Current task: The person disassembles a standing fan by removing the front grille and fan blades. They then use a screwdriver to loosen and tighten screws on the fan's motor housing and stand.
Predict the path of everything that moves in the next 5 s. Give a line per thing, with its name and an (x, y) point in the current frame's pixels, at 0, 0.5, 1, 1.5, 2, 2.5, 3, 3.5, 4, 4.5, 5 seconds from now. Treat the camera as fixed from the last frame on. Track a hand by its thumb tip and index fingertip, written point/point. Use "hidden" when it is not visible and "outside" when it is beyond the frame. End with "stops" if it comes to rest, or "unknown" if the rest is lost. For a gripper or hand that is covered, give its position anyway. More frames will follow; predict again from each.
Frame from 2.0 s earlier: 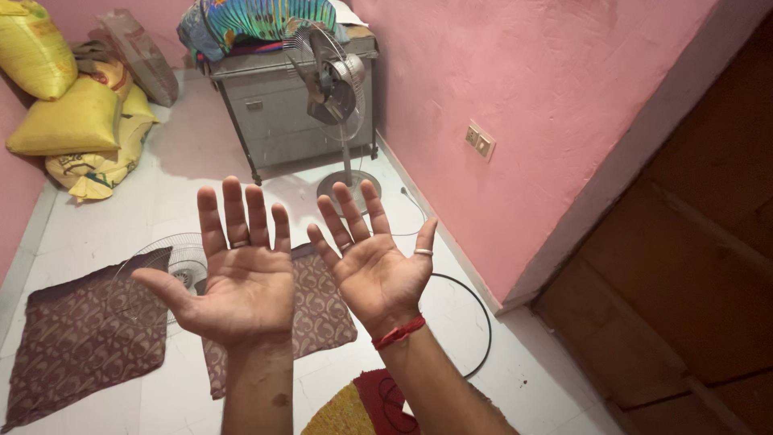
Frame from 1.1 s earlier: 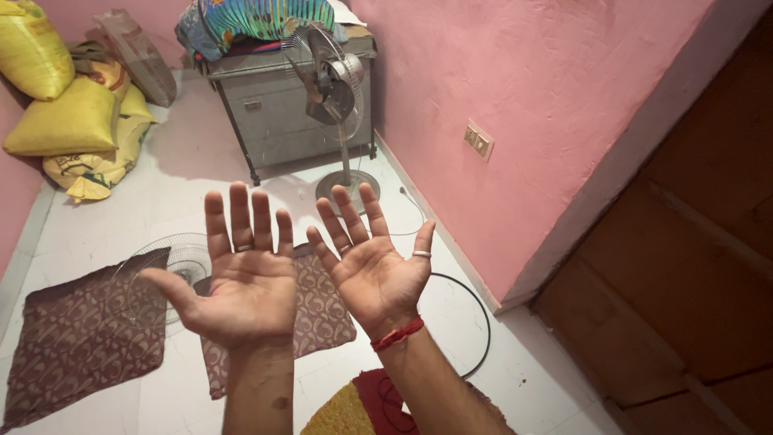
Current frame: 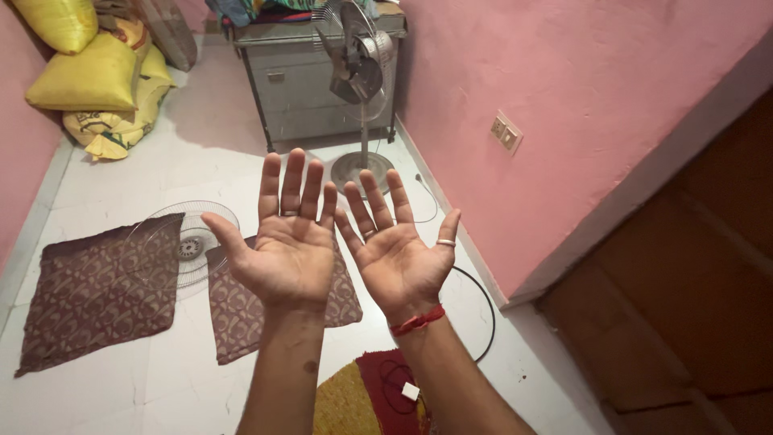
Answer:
standing pedestal fan: (361, 83) (361, 83) (361, 83) (361, 83) (361, 83) (361, 83) (361, 83) (361, 83) (361, 83) (384, 64) (388, 71)
left hand: (198, 222)/(273, 158) (314, 197)/(260, 139) (284, 215)/(235, 145) (255, 214)/(248, 201) (245, 263)/(236, 292) (280, 255)/(278, 266) (280, 212)/(277, 218) (283, 121)/(284, 120) outside (360, 27)/(364, 11) (380, 37)/(390, 22)
right hand: (464, 208)/(391, 170) (327, 212)/(356, 152) (316, 250)/(313, 175) (314, 237)/(309, 228) (396, 247)/(390, 250) (428, 233)/(422, 241) (388, 193)/(385, 202) (352, 100)/(355, 109) (373, 4)/(369, 12) (383, 38)/(395, 35) (384, 38)/(393, 40)

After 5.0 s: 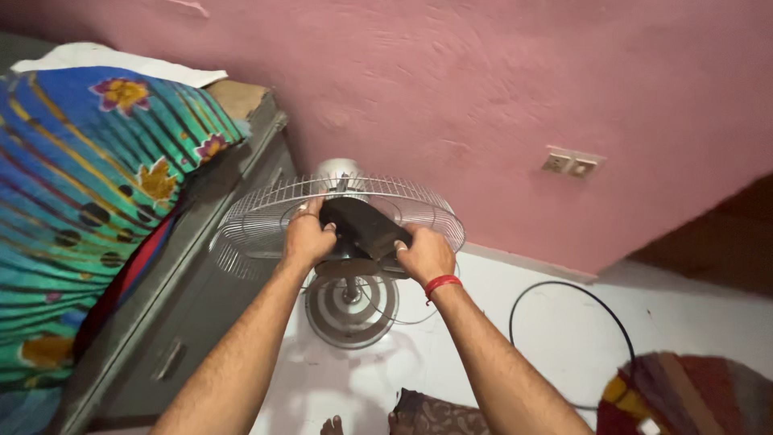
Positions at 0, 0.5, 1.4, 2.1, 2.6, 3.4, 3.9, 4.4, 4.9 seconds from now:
standing pedestal fan: (348, 242) (340, 253) (456, 370) (456, 370) (456, 370) (456, 370) (456, 370) (456, 370) (382, 233)
left hand: (333, 225)/(321, 189) (377, 225)/(376, 199) (739, 398)/outside outside outside (434, 204)/(448, 191) (367, 132)/(385, 120) (369, 125)/(377, 118) (375, 173)/(373, 158)
right hand: (398, 245)/(403, 232) (378, 238)/(392, 205) outside outside outside (609, 209)/(527, 185) (505, 136)/(444, 120) (452, 113)/(414, 112) (385, 169)/(382, 155)

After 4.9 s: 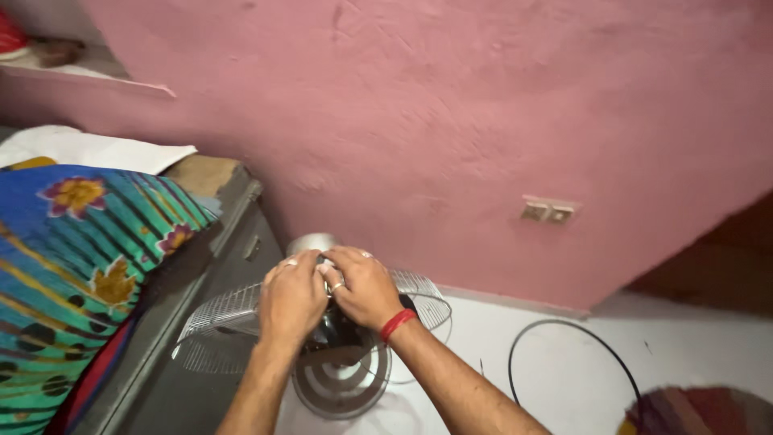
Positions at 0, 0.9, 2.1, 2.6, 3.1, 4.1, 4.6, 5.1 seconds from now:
standing pedestal fan: (329, 329) (321, 334) (302, 346) (305, 353) (309, 308) (311, 326) stops
left hand: (317, 268)/(316, 250) (294, 312)/(313, 268) (265, 305)/(283, 267) (281, 286)/(285, 265) (294, 236)/(323, 232) (326, 276)/(331, 266) (335, 282)/(332, 278) (326, 284)/(328, 279)
right hand: (324, 266)/(323, 248) (348, 338)/(354, 303) (327, 343)/(340, 297) (352, 327)/(349, 307) (322, 248)/(325, 240) (282, 268)/(304, 267) (309, 265)/(315, 262) (311, 267)/(318, 261)

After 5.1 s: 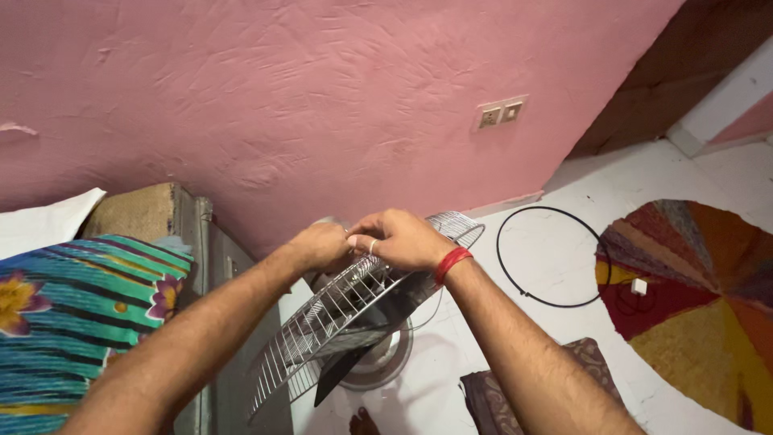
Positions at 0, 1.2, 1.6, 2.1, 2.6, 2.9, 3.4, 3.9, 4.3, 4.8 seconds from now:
left hand: (347, 260)/(344, 254) (343, 248)/(338, 239) (343, 267)/(354, 255) (333, 262)/(343, 239) (336, 242)/(330, 224) (332, 257)/(334, 252) (345, 250)/(342, 246) (341, 240)/(334, 243) (341, 266)/(342, 261) (347, 236)/(339, 240)
right hand: (354, 241)/(351, 234) (353, 240)/(349, 229) (355, 241)/(350, 230) (354, 240)/(349, 231) (359, 223)/(355, 219) (359, 225)/(357, 219) (361, 226)/(359, 219) (361, 233)/(357, 224) (358, 234)/(355, 224) (355, 235)/(353, 226)

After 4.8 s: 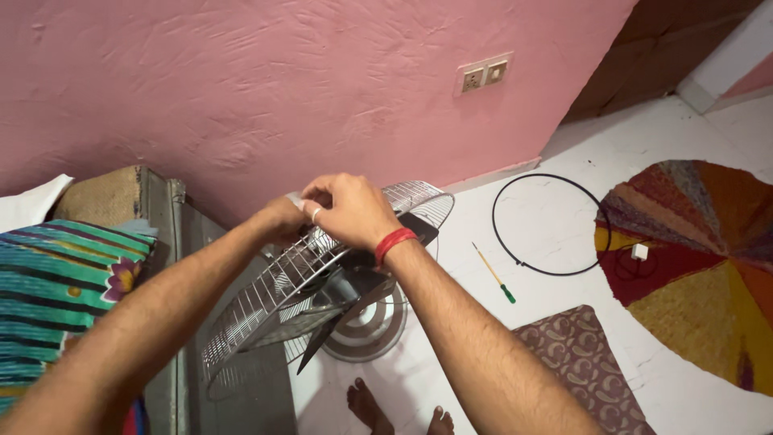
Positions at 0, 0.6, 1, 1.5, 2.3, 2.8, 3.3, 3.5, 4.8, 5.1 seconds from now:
left hand: (320, 210)/(314, 215) (328, 217)/(325, 207) (305, 235)/(312, 225) (317, 205)/(314, 210) (313, 209)/(306, 216) (324, 226)/(323, 210) (301, 245)/(299, 233) (324, 228)/(323, 215) (317, 223)/(319, 210) (296, 223)/(309, 206)
right hand: (306, 206)/(307, 197) (306, 209)/(307, 200) (305, 211)/(306, 201) (307, 208)/(308, 198) (305, 207)/(308, 199) (304, 211)/(308, 199) (306, 213)/(310, 202) (307, 213)/(311, 201) (325, 206)/(327, 196) (323, 205)/(326, 193)

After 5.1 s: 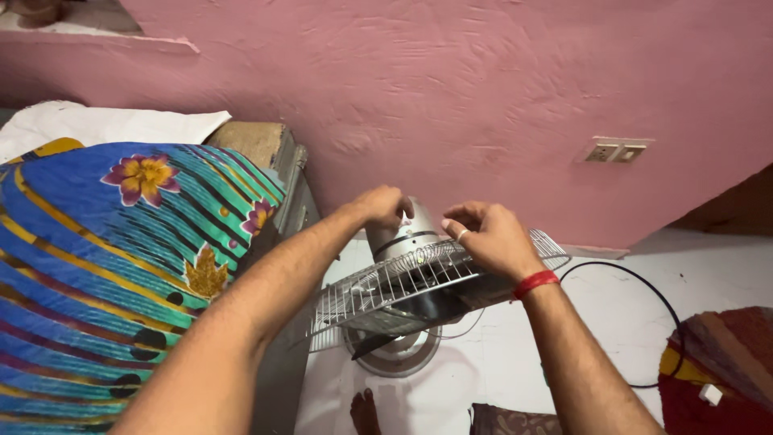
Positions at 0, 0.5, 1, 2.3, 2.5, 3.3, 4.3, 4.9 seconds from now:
standing pedestal fan: (417, 284) (409, 280) (400, 285) (433, 328) (435, 332) (451, 316) (429, 316) (428, 316)
left hand: (394, 225)/(409, 215) (386, 219)/(402, 211) (419, 222)/(425, 228) (422, 226)/(411, 210) (427, 311)/(436, 234) (428, 290)/(434, 233) (426, 343)/(411, 301) (441, 362)/(440, 329)
right hand: (448, 224)/(450, 213) (451, 221)/(450, 211) (469, 218)/(470, 212) (455, 296)/(449, 247) (456, 285)/(442, 246) (483, 344)/(486, 339) (449, 347)/(450, 333) (457, 376)/(463, 351)

